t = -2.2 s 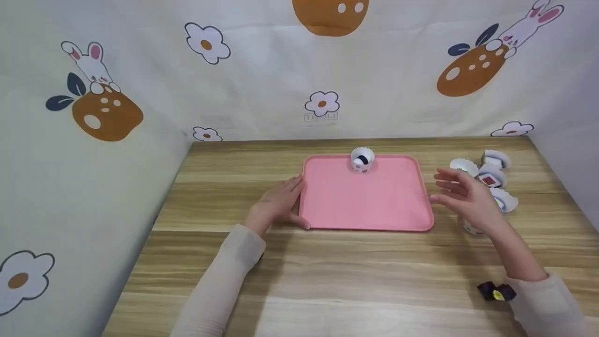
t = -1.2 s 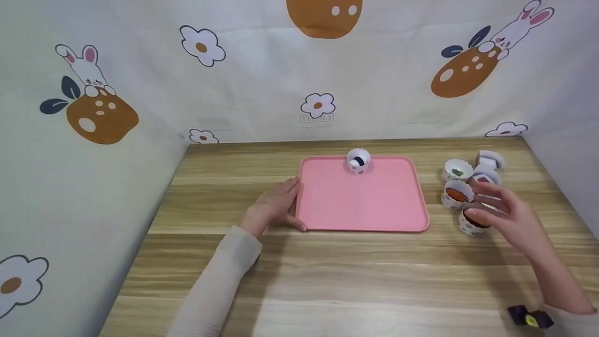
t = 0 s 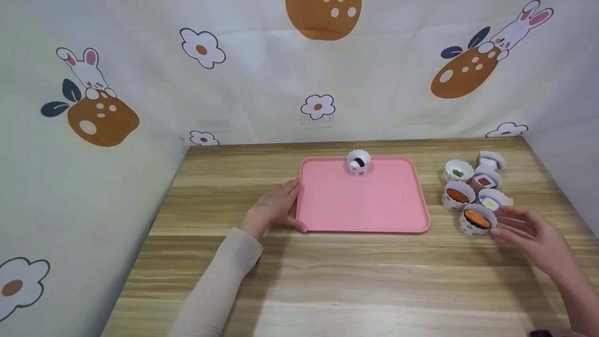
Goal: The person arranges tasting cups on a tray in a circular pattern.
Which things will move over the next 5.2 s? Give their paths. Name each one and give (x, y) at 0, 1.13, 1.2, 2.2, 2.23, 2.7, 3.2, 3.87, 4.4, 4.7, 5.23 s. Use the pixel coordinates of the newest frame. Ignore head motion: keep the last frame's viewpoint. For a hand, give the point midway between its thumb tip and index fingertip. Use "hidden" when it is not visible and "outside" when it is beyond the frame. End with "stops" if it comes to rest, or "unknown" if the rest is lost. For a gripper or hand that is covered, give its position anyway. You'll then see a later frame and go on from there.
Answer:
paper cup with orange-topped sushi: (477, 220) (477, 220) (473, 219) (468, 220) (468, 220) (467, 222) (465, 221) (456, 218) (447, 212) (441, 209) (429, 203)
right hand: (492, 222) (480, 220) (479, 219) (464, 219) (464, 219) (463, 222) (460, 221) (452, 216) (443, 211) (438, 208) (425, 201)

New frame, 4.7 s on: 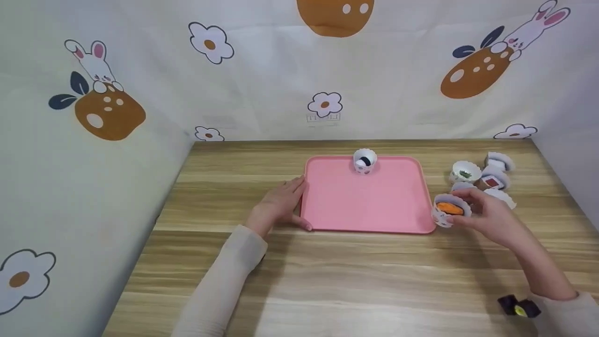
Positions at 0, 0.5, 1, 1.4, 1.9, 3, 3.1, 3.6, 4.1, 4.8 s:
paper cup with orange-topped sushi: (451, 211) (438, 204) (428, 199) (421, 194) (410, 189) (398, 176) (397, 175) (390, 174) stops
right hand: (445, 209) (432, 202) (421, 197) (415, 191) (405, 187) (392, 173) (391, 173) (385, 172) stops

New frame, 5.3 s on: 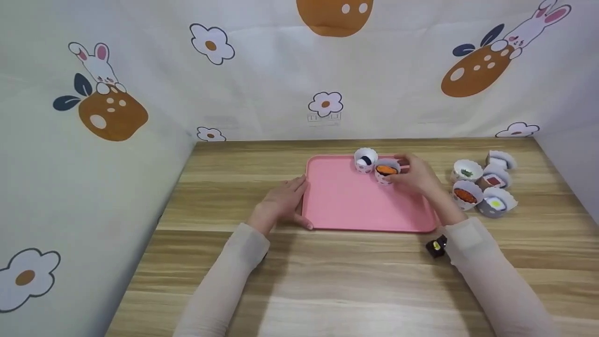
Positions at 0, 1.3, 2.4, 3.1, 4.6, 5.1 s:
right hand: (388, 169) (413, 173) (462, 176) (492, 179) (499, 197) (495, 202)

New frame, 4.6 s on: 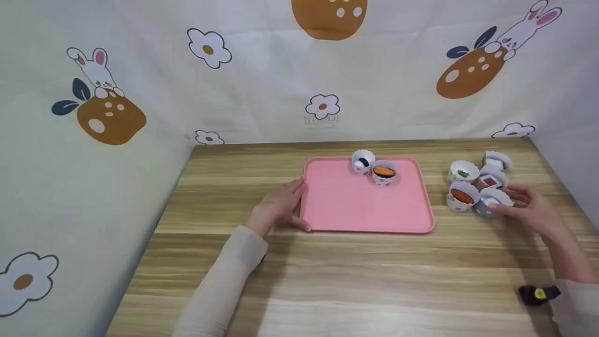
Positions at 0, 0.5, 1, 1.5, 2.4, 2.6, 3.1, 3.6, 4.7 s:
gray paper cup with yellow-centered sushi: (493, 203) (493, 202) (494, 203) (497, 202) (497, 196) (493, 195) (479, 196) (461, 196) (428, 198)
right hand: (496, 198) (492, 202) (490, 204) (494, 202) (494, 196) (490, 196) (477, 197) (459, 197) (425, 199)

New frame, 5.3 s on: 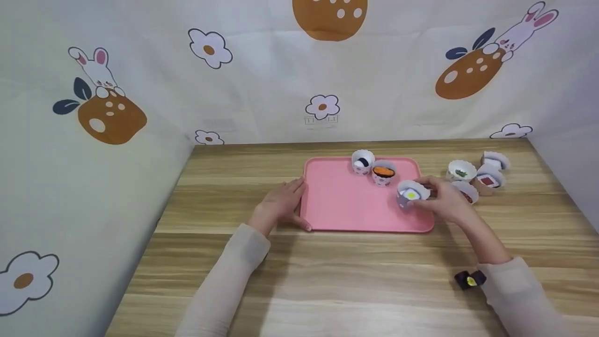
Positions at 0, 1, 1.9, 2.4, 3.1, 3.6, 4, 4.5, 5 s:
gray paper cup with yellow-centered sushi: (412, 195) (397, 193) stops
right hand: (408, 195) (393, 194) (390, 192) (391, 192) (402, 189) (416, 186) (429, 183) (445, 181) (460, 181)

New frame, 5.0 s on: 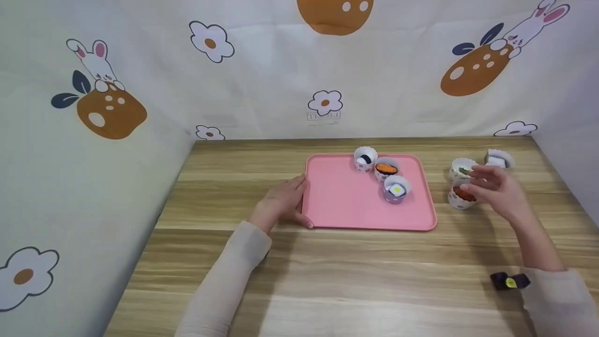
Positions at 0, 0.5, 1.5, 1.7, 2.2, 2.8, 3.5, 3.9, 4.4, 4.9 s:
paper cup with red roe sushi: (462, 195) (462, 195) (464, 194) (464, 194) (464, 194) (463, 195) (463, 196) (459, 198) (453, 201) (442, 204)
right hand: (464, 179) (471, 184) (464, 192) (463, 192) (459, 194) (458, 194) (457, 196) (454, 198) (447, 202) (437, 205)

